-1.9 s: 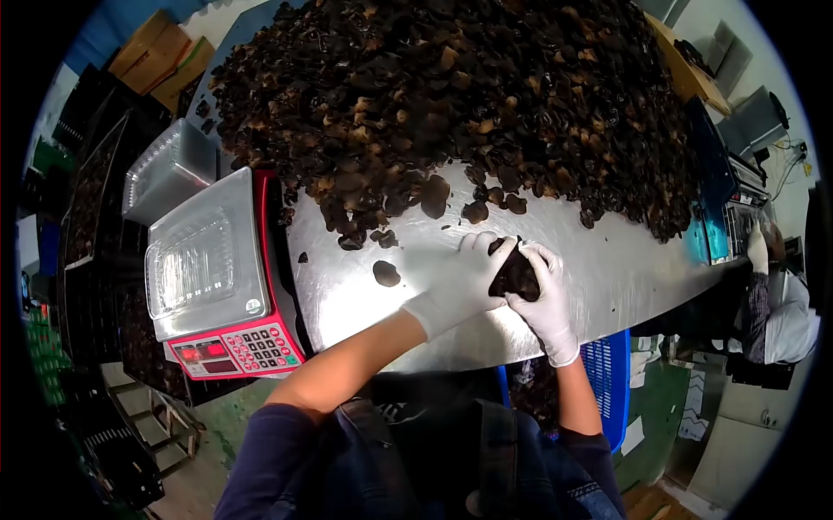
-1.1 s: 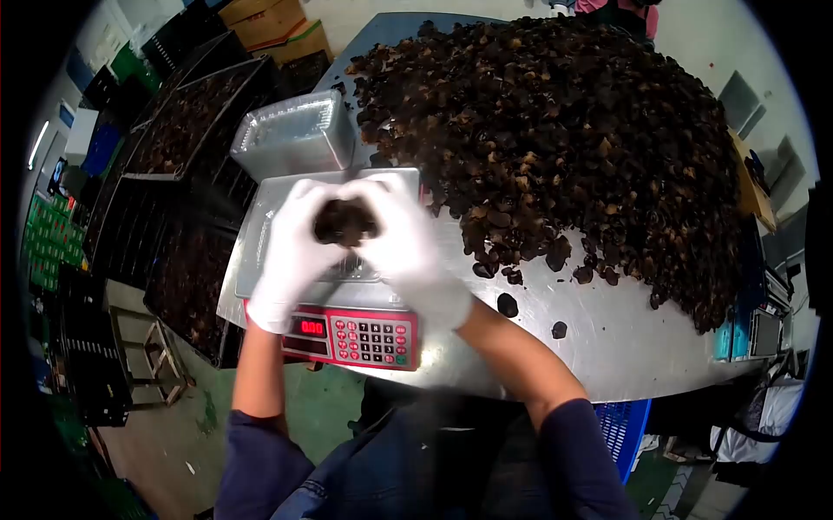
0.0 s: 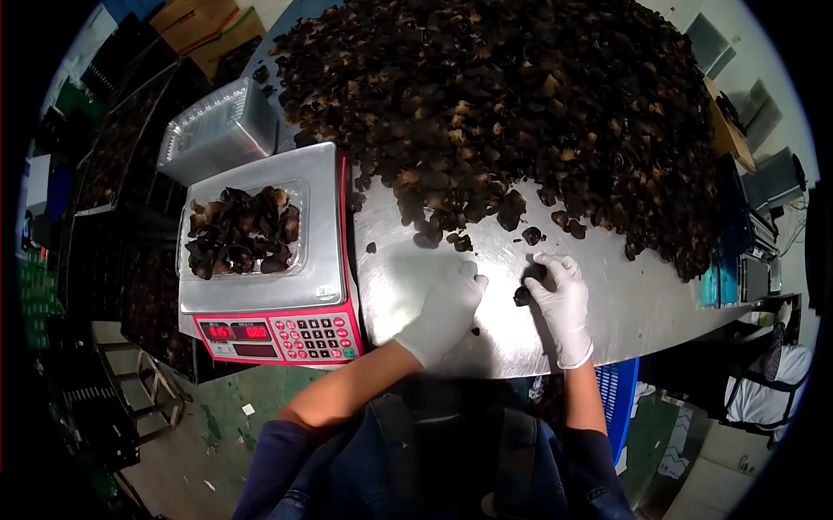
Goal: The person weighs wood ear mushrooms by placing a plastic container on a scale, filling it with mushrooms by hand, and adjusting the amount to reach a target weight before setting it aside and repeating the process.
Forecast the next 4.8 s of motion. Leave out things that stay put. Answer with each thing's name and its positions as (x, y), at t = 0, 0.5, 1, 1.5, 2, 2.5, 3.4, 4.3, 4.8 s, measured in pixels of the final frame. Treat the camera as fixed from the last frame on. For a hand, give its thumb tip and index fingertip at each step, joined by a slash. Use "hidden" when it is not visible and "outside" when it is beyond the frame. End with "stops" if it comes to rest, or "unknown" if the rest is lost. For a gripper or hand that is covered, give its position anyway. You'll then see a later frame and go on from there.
clear plastic container: (245, 231) (245, 231) (245, 231) (239, 239) (235, 231) (219, 240) (329, 229) (678, 334) (681, 323)
handful of wood ear mushrooms: (243, 231) (243, 231) (243, 231) (243, 231) (243, 231) (243, 231) (331, 225) (683, 333) (685, 323)
left hand: (470, 297)/(479, 285) (435, 207)/(436, 202) (395, 271)/(393, 258) (195, 237)/(187, 223) (191, 236)/(159, 213) (147, 254)/(134, 238) (255, 224)/(236, 206) (364, 269)/(372, 239) (409, 362)/(419, 341)
right hand: (533, 281)/(539, 263) (541, 212)/(542, 196) (513, 273)/(523, 246) (290, 213)/(289, 185) (312, 175)/(303, 157) (302, 199)/(291, 186) (411, 184)/(397, 170) (698, 364)/(692, 350) (696, 359)/(690, 348)

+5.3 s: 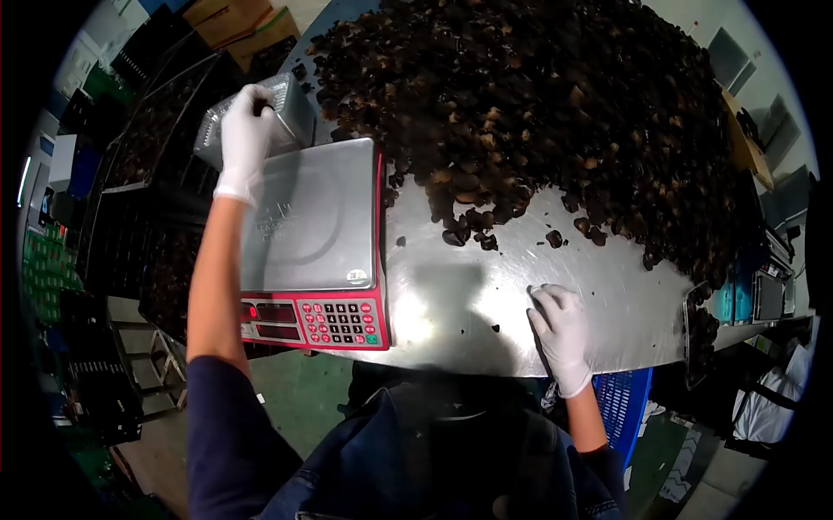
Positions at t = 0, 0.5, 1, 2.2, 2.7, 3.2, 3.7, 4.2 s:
clear plastic container: (247, 110) (246, 115) (249, 115) (229, 152) (232, 140) (297, 218) (300, 224) (300, 224)
left hand: (268, 108)/(268, 97) (253, 131)/(258, 121) (243, 128)/(254, 124) (254, 144)/(259, 134) (255, 139)/(264, 125) (321, 268)/(336, 247) (467, 309)/(475, 288) (453, 271)/(459, 239)
right hand: (536, 314)/(537, 295) (415, 191)/(422, 143) (538, 245)/(540, 231) (507, 240)/(514, 217) (521, 153)/(527, 141) (628, 350)/(633, 334) (549, 250)/(556, 222) (442, 358)/(451, 321)

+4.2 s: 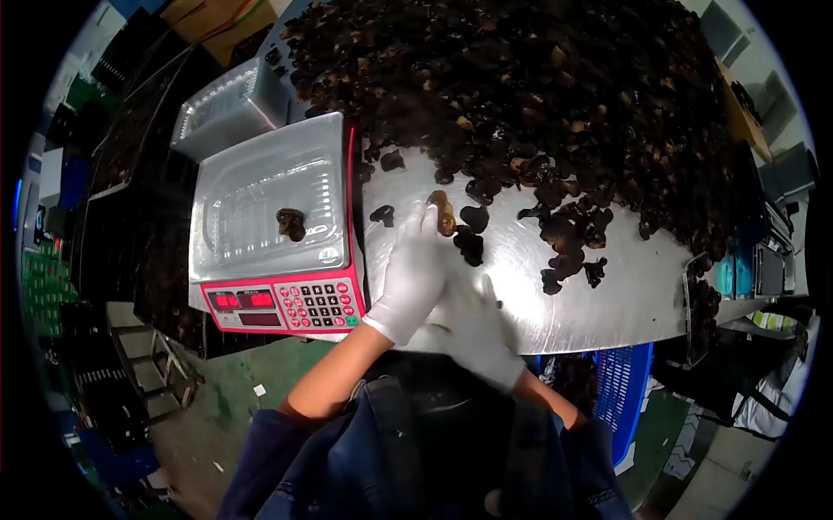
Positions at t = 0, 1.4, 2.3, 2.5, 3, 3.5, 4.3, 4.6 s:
left hand: (433, 245)/(437, 211) (484, 221)/(484, 208) (502, 248)/(502, 235) (516, 202)/(513, 187) (481, 250)/(476, 231) (472, 208)/(466, 193) (453, 250)/(456, 222) (506, 265)/(481, 183)
right hand: (427, 337)/(435, 298) (568, 236)/(577, 227) (610, 295)/(615, 297) (639, 345)/(648, 347) (569, 249)/(575, 228) (572, 205)/(574, 210) (548, 245)/(555, 228) (512, 271)/(537, 215)

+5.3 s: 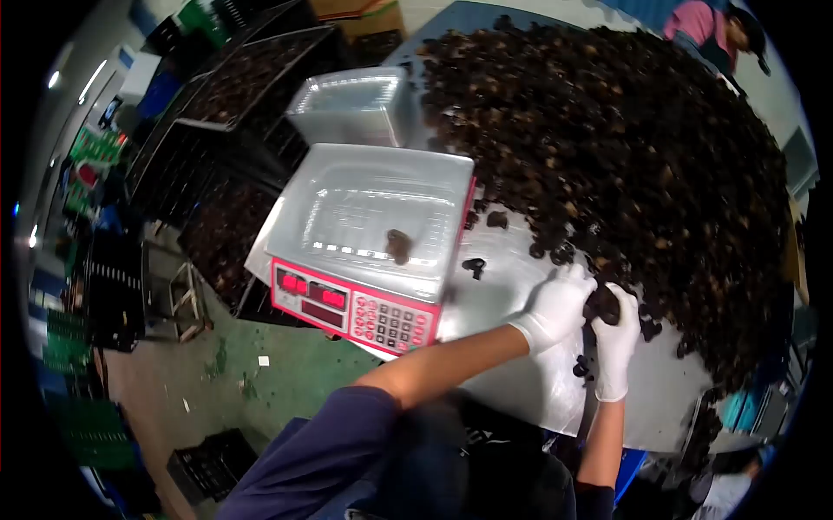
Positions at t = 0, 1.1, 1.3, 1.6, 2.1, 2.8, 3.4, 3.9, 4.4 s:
handful of wood ear mushrooms: (601, 304) (367, 226) stops
left hand: (575, 311)/(588, 288) (347, 248)/(328, 173) (413, 300)/(411, 238) (532, 342)/(548, 287) (558, 313)/(558, 291) (542, 264)/(550, 258) (550, 319)/(547, 303) (558, 362)/(574, 339) (543, 308)/(549, 299)
right hand: (597, 318)/(609, 286) (543, 207)/(559, 172) (575, 282)/(576, 267) (615, 354)/(618, 343) (604, 299)/(610, 271) (596, 283)/(607, 269) (565, 312)/(572, 306) (588, 432)/(596, 416) (597, 324)/(609, 308)

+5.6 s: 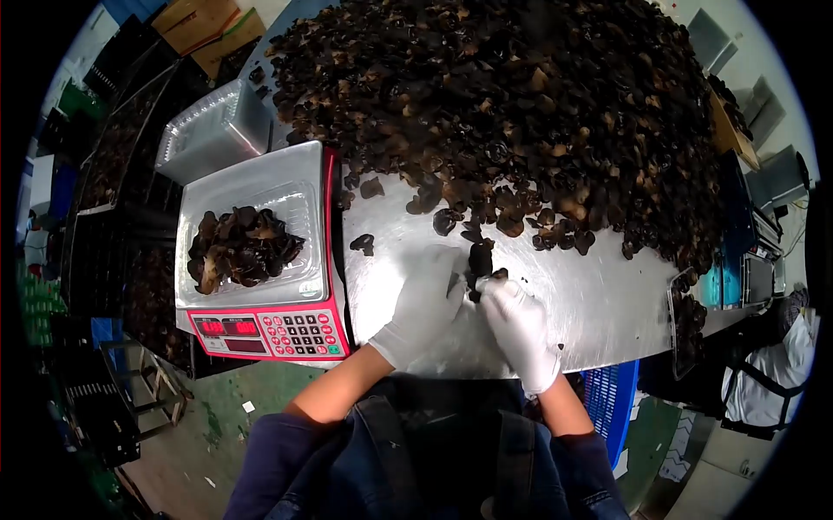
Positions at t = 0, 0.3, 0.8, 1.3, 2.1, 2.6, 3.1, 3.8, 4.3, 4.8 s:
small handful of wood ear mushrooms: hidden hidden (487, 300) (478, 253) (492, 251) (460, 228) (270, 223) (278, 226) stops
small clump of mushroom pieces: hidden hidden hidden hidden hidden hidden hidden (217, 207) (182, 121) (196, 129)
left hand: (459, 287)/(459, 254) (452, 204)/(451, 186) (434, 300)/(426, 272) (463, 274)/(441, 216) (471, 273)/(480, 216) (437, 243)/(434, 220) (245, 250)/(223, 207) (214, 223)/(208, 196) (178, 105)/(181, 98) (167, 104)/(169, 96)
right hand: (488, 298)/(484, 283) (494, 244)/(488, 232) (513, 335)/(538, 275) (496, 256)/(518, 218) (484, 289)/(507, 217) (457, 253)/(452, 208) (286, 248)/(263, 183) (286, 226)/(278, 195) (415, 235)/(408, 216) (411, 240)/(401, 221)

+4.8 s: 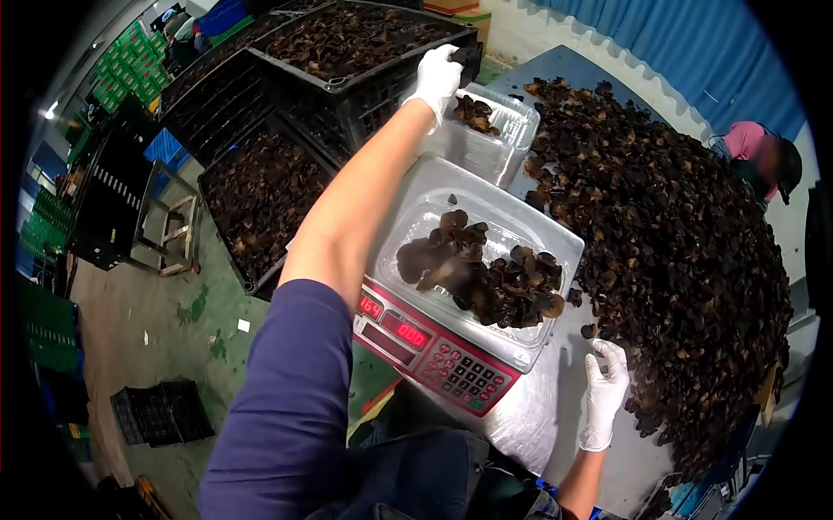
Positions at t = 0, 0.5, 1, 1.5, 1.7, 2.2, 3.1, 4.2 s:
clear plastic container: (479, 263) (479, 263) (479, 263) (533, 323) (593, 396) (607, 487) (620, 497) (654, 496)
handful of wood ear mushrooms: (450, 261) (450, 261) (450, 261) (508, 309) (575, 383) (601, 475) (623, 485) (657, 490)
small handful of wood ear mushrooms: (523, 286) (523, 286) (523, 286) (570, 344) (615, 419) (610, 505) (615, 517) (649, 512)
left hand: (460, 61)/(465, 55) (494, 244)/(512, 222) (397, 203)/(398, 183) (476, 283)/(468, 246) (556, 372)/(565, 334) (635, 424)/(654, 407) (637, 463)/(650, 453) (564, 408)/(578, 361)
right hand: (587, 361)/(593, 346) (582, 356)/(588, 342) (575, 320)/(590, 294) (615, 353)/(600, 329) (649, 430)/(640, 410) outside/(626, 507) outside (662, 402)/(686, 399)

